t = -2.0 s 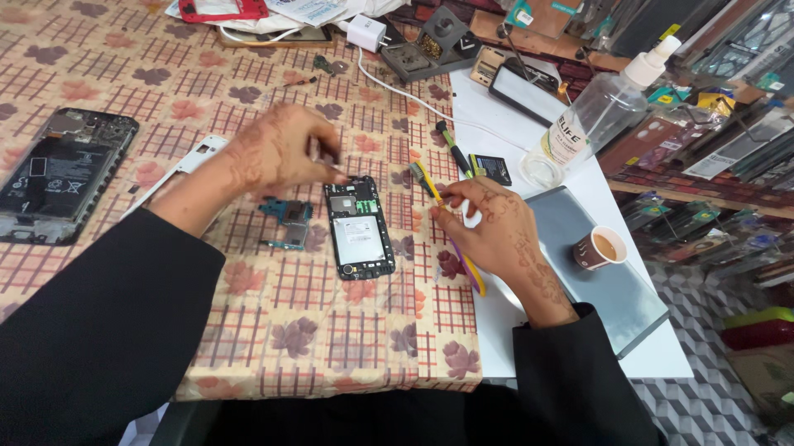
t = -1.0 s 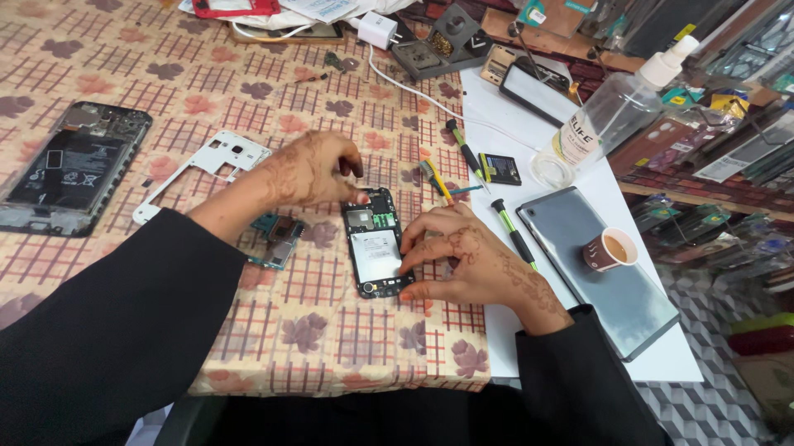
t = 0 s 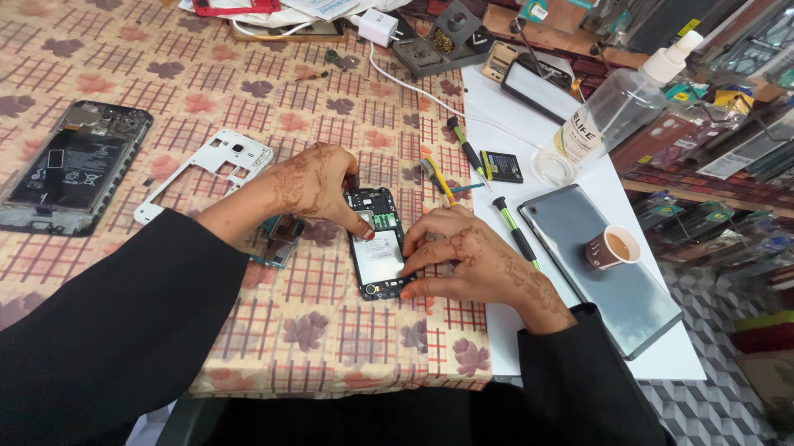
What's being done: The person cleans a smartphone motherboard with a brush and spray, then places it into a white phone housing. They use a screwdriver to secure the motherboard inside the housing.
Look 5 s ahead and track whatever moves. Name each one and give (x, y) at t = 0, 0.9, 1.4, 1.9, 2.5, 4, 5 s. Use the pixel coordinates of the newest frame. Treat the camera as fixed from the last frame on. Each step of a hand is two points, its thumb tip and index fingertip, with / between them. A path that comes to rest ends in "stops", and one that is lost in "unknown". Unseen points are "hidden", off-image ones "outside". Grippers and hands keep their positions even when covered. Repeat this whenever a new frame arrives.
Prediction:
black phone chassis with white label: (378, 244) (397, 206) (409, 206) (440, 179) (436, 181) (407, 144) (363, 124)
clear spray bottle: (608, 115) (608, 115) (608, 115) (608, 115) (608, 115) (608, 115) (556, 91)
left hand: (361, 241)/(339, 195) (391, 186)/(388, 189) (397, 193)/(407, 187) (408, 193)/(414, 187) (405, 192)/(406, 186) (404, 170)/(402, 151) (364, 150)/(362, 139)
right hand: (408, 305)/(405, 279) (407, 259)/(424, 229) (421, 232)/(447, 188) (437, 205)/(462, 174) (434, 211)/(436, 179) (473, 160)/(528, 130) (561, 97)/(709, 25)

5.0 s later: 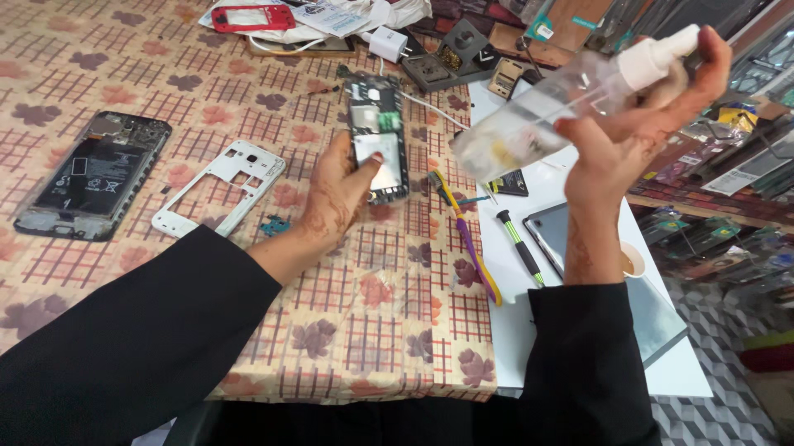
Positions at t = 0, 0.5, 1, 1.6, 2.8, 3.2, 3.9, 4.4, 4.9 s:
black phone chassis with white label: (376, 138) (368, 131) (364, 126) (372, 96) (418, 87) (419, 87) (425, 90) (412, 80) (414, 90)
clear spray bottle: (564, 109) (516, 219) (469, 173) (472, 188) (471, 179) (469, 180) (456, 192) (464, 186) (469, 182)
left hand: (376, 163)/(375, 152) (379, 148)/(371, 134) (381, 158)/(365, 122) (379, 145)/(372, 101) (401, 145)/(403, 104) (403, 145)/(402, 106) (406, 145)/(401, 88) (394, 140)/(390, 96) (396, 146)/(394, 107)
right hand: (569, 115)/(713, 49) (566, 161)/(567, 51) (457, 147)/(556, 73) (453, 172)/(515, 69) (442, 162)/(514, 57) (453, 168)/(529, 67) (432, 173)/(509, 59) (431, 170)/(488, 76) (456, 153)/(555, 60)

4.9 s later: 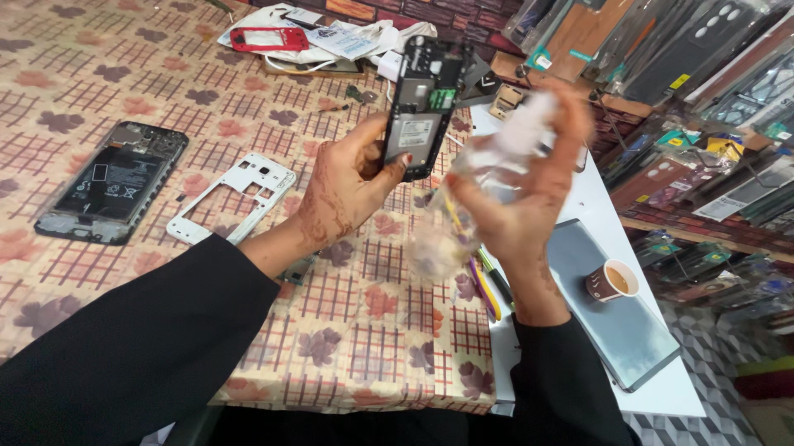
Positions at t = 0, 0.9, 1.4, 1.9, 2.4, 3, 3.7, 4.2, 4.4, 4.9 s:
black phone chassis with white label: (424, 109) (410, 93) (405, 92) (386, 89) (390, 92) (397, 65) (394, 49) (416, 91) (446, 110) (406, 168)
clear spray bottle: (474, 196) (463, 204) (463, 202) (551, 137) (467, 203) (441, 204) (470, 201) (489, 195) (482, 187) (602, 152)
left hand: (405, 160)/(404, 124) (401, 145)/(399, 110) (399, 143)/(397, 110) (385, 136)/(381, 99) (395, 142)/(390, 109) (409, 157)/(397, 75) (404, 148)/(384, 58) (415, 171)/(412, 99) (392, 166)/(418, 110) (391, 193)/(395, 176)
right hand: (462, 169)/(557, 88) (437, 181)/(492, 99) (434, 200)/(497, 83) (518, 148)/(681, 86) (459, 180)/(519, 78) (420, 184)/(447, 85) (445, 200)/(492, 81) (466, 161)/(545, 79) (448, 165)/(501, 106) (608, 138)/(712, 97)

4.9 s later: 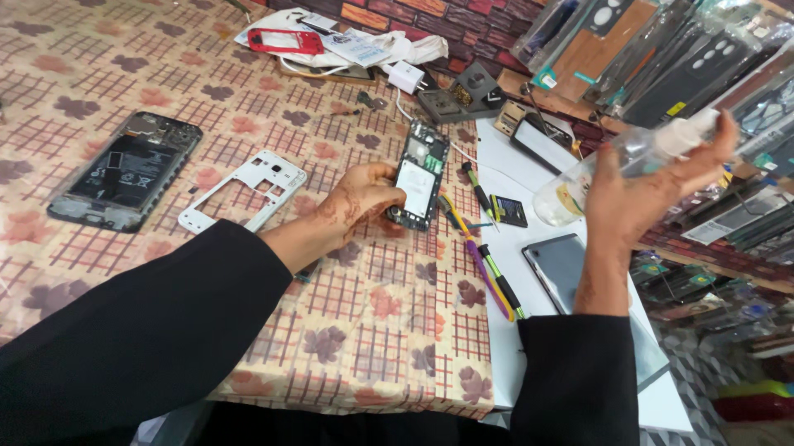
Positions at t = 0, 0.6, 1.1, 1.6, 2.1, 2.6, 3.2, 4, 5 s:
black phone chassis with white label: (419, 176) (404, 192) (400, 213) (401, 232) (404, 253) (405, 255) stops
yellow and purple toothbrush: (475, 255) (475, 255) (475, 255) (479, 200) (477, 219) (483, 238) (450, 234) (459, 215) (459, 217)
left hand: (404, 199)/(407, 183) (412, 193)/(408, 187) (410, 221)/(397, 161) (405, 221)/(407, 181) (411, 255)/(400, 195) (393, 268)/(395, 204) (386, 268)/(386, 203) (386, 271)/(383, 196) (393, 269)/(400, 205)
right hand: (618, 157)/(721, 125) (593, 157)/(691, 121) (487, 206)/(494, 207) (482, 184)/(477, 180) (488, 238)/(479, 205) (489, 251)/(478, 230) (455, 245)/(440, 230) (463, 226)/(452, 209) (460, 229)/(450, 213)

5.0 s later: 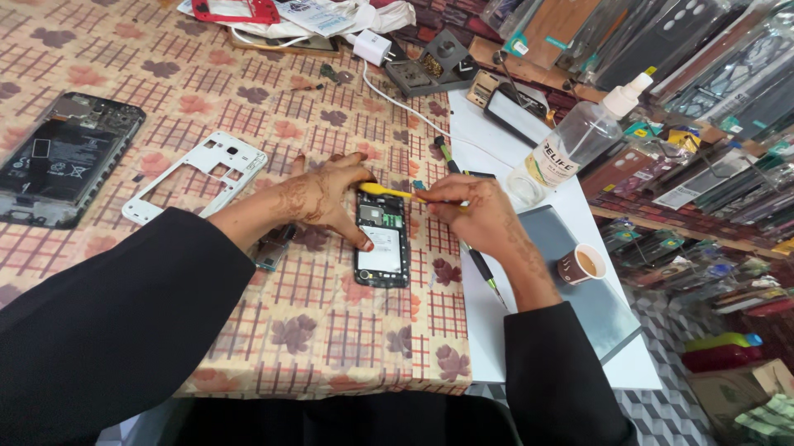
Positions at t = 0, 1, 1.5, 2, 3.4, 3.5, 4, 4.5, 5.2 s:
yellow and purple toothbrush: (428, 197) (458, 220) (444, 222) (421, 211) (422, 226) (418, 215) (437, 202) (435, 196) (442, 202)
left hand: (362, 254)/(367, 187) (355, 263)/(366, 187) (355, 264)/(367, 189) (355, 263)/(365, 186) (363, 263)/(352, 180) stops
right hand: (429, 209)/(418, 193) (464, 225)/(457, 216) (445, 231)/(439, 218) (427, 220)/(415, 206) (428, 236)/(414, 223) (422, 224)/(410, 214) (441, 213)/(430, 196) (438, 208)/(429, 192) (447, 211)/(437, 197)

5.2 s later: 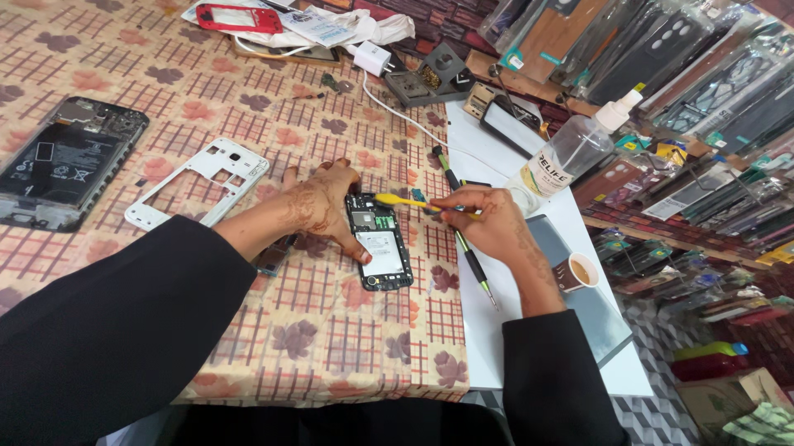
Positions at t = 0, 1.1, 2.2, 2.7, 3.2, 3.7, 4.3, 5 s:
yellow and purple toothbrush: (440, 209) (462, 235) (458, 230) (471, 258) (419, 261) (442, 260) (433, 256) (436, 229)
left hand: (362, 268)/(351, 190) (363, 266)/(352, 189) (360, 255)/(352, 189) (364, 254)/(354, 190) (362, 255)/(354, 191) (364, 253)/(350, 191) (359, 231)/(349, 194) (358, 231)/(353, 196)
right hand: (445, 218)/(435, 205) (465, 239)/(461, 233) (465, 236)/(459, 225) (484, 264)/(474, 254) (432, 271)/(419, 256) (450, 267)/(440, 256) (441, 265)/(428, 253) (445, 237)/(435, 224)

